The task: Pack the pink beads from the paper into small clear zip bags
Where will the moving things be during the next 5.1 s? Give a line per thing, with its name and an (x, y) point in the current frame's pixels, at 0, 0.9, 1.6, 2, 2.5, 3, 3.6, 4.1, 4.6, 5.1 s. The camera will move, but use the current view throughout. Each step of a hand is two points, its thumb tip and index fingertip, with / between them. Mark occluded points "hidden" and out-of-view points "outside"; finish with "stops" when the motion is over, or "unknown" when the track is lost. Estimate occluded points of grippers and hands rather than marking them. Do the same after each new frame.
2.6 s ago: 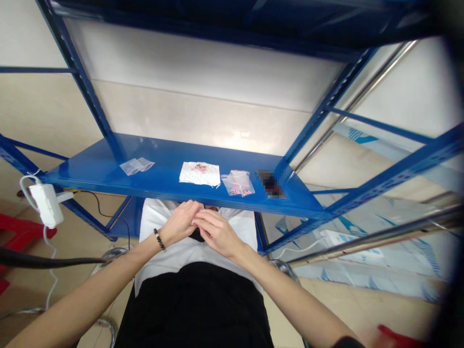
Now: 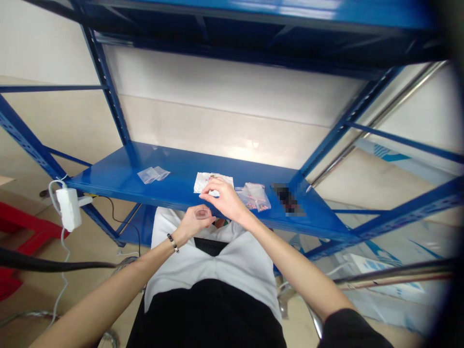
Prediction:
small clear zip bag: (202, 216) (198, 214) (200, 216) (202, 217) (203, 216) (203, 218) (203, 215) (200, 223) (198, 223) (203, 229)
left hand: (218, 218)/(210, 219) (212, 211)/(206, 214) (216, 218)/(208, 217) (216, 217)/(210, 218) (218, 219)/(211, 221) (219, 219)/(210, 220) (217, 218)/(209, 218) (211, 210)/(204, 214) (207, 208)/(204, 211) (211, 216)/(210, 219)
right hand: (201, 194)/(203, 197) (216, 180)/(217, 181) (210, 182)/(210, 184) (213, 192)/(212, 195) (220, 179)/(219, 179) (224, 180)/(221, 182) (204, 203)/(206, 204) (219, 176)/(217, 178) (217, 182)/(216, 183) (214, 183)/(213, 183)

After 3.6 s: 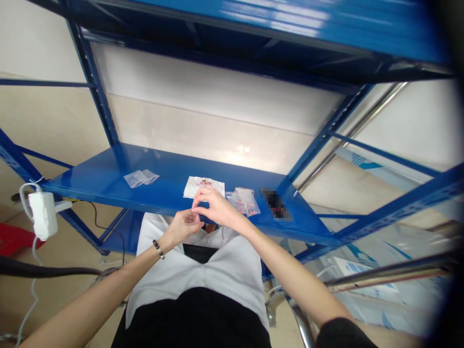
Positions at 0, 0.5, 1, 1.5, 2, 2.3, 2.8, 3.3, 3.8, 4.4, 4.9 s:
small clear zip bag: (191, 220) (188, 229) (186, 228) (190, 235) (186, 243) (187, 240) (183, 245) (188, 246) (188, 243) (187, 239) (186, 233)
left hand: (206, 223)/(198, 223) (199, 215)/(192, 219) (195, 213)/(192, 216) (199, 221)/(198, 225) (206, 234)/(204, 236) (205, 230)/(204, 233) (202, 238)/(200, 239) (201, 235)/(199, 241) (200, 228)/(198, 233) (201, 227)/(199, 231) (200, 218)/(197, 225)
right hand: (193, 208)/(195, 209) (210, 179)/(208, 182) (208, 186)/(207, 187) (204, 186)/(204, 187) (205, 184)/(205, 185) (206, 183)/(204, 185) (190, 222)/(190, 225) (191, 214)/(190, 219) (201, 209)/(199, 213) (203, 199)/(200, 201) (209, 180)/(207, 180)

